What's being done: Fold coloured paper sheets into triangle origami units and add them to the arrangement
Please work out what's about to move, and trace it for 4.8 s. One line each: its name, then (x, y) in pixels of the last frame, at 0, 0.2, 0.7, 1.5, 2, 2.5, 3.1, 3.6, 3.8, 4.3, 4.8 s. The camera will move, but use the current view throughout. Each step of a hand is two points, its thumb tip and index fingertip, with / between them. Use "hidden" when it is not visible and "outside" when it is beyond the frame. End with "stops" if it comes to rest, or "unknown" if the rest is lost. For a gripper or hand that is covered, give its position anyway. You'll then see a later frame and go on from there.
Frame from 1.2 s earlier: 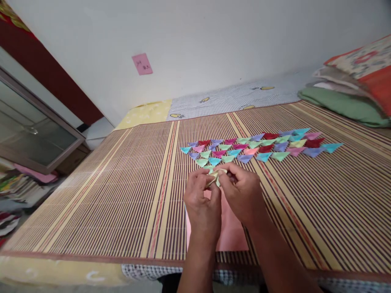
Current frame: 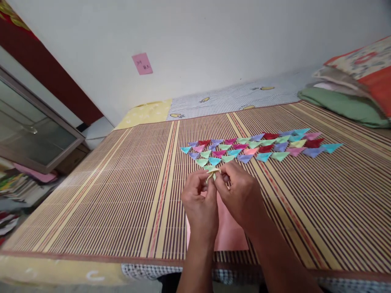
pale yellow origami triangle: (213, 173) (213, 175) (226, 187) (218, 182) (213, 179) (217, 182) (214, 181) (211, 180) (212, 179) (215, 176) (219, 174)
left hand: (212, 177)/(215, 177) (213, 178)/(218, 173) (219, 184)/(231, 179) (216, 183)/(217, 183) (209, 180)/(212, 185) (209, 182)/(214, 191) (207, 182)/(213, 189) (206, 179)/(213, 185) (206, 179)/(212, 185) (209, 180)/(215, 185) (213, 180)/(223, 184)
right hand: (221, 173)/(221, 181) (220, 173)/(222, 183) (226, 179)/(224, 184) (219, 174)/(217, 179) (220, 173)/(216, 178) (214, 180)/(214, 186) (226, 173)/(218, 175) (215, 173)/(213, 176) (218, 171)/(214, 177) (220, 178)/(210, 174) (222, 177)/(215, 169)

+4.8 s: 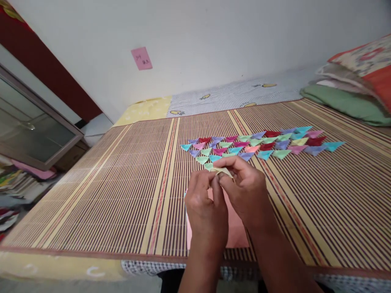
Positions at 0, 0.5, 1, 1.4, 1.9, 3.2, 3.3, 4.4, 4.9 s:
pale yellow origami triangle: (221, 172) (215, 171) (210, 175) (210, 175) (209, 174) (216, 174) (217, 174) (211, 181) (204, 182)
left hand: (214, 177)/(224, 182) (212, 175)/(217, 177) (210, 174)/(212, 176) (209, 173)/(211, 177) (209, 174)/(212, 174) (211, 176)/(219, 179) (212, 177)/(220, 179) (207, 179)/(212, 187) (206, 180)/(207, 188)
right hand: (223, 175)/(216, 166) (220, 172)/(211, 166) (215, 174)/(204, 167) (214, 175)/(203, 171) (213, 173)/(203, 165) (225, 173)/(220, 175) (227, 172)/(224, 175) (218, 179)/(218, 189) (213, 182)/(215, 192)

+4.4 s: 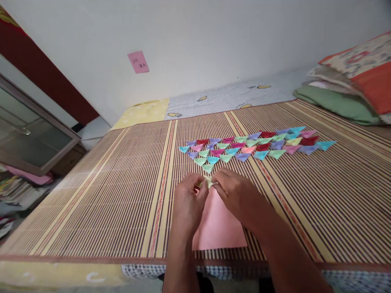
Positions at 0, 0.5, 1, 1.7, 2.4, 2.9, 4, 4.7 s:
pale yellow origami triangle: (209, 182) (203, 183) (204, 186) (209, 186) (206, 187) (208, 188) (211, 191) (215, 184)
left hand: (206, 181)/(210, 189) (205, 182)/(206, 189) (199, 183)/(204, 190) (206, 186)/(213, 182) (203, 181)/(208, 180) (207, 181)/(207, 178) (208, 182)/(213, 179) (211, 188)/(214, 193)

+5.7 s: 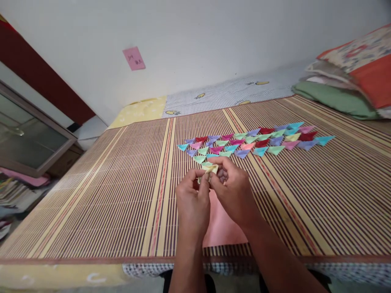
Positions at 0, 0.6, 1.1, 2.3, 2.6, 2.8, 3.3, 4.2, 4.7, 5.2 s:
pale yellow origami triangle: (211, 169) (205, 174) (206, 172) (225, 173) (221, 171) (220, 172) (215, 170) (219, 171) (217, 176) (217, 176)
left hand: (208, 173)/(212, 176) (200, 172)/(205, 177) (203, 173)/(205, 177) (226, 180)/(237, 179) (221, 177)/(229, 176) (219, 177)/(225, 178) (212, 174)/(218, 176) (216, 176)/(224, 176) (212, 175)/(217, 176) (203, 170)/(204, 169)
right hand: (213, 172)/(208, 163) (210, 175)/(207, 165) (216, 168)/(210, 171) (230, 168)/(231, 177) (227, 170)/(226, 175) (226, 170)/(224, 175) (220, 173)/(228, 182) (226, 173)/(225, 178) (226, 172)/(226, 177) (229, 171)/(230, 177)

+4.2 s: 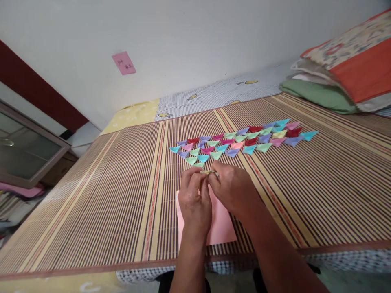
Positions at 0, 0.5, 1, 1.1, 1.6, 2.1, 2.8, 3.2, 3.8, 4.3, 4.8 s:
pale yellow origami triangle: (207, 173) (206, 177) (206, 177) (205, 177) (238, 182) (258, 174) (225, 167) (213, 165) stops
left hand: (204, 178)/(210, 178) (200, 176)/(205, 177) (191, 172)/(193, 171) (195, 173)/(196, 173) (170, 170)/(172, 170) (161, 171)/(163, 172) (162, 171)/(165, 172) (162, 171)/(166, 172) (166, 171)/(168, 172) stops
right hand: (214, 174)/(214, 179) (213, 173)/(213, 178) (217, 172)/(218, 177) (216, 172)/(217, 177) (249, 176)/(248, 182) (269, 168)/(268, 173) unknown

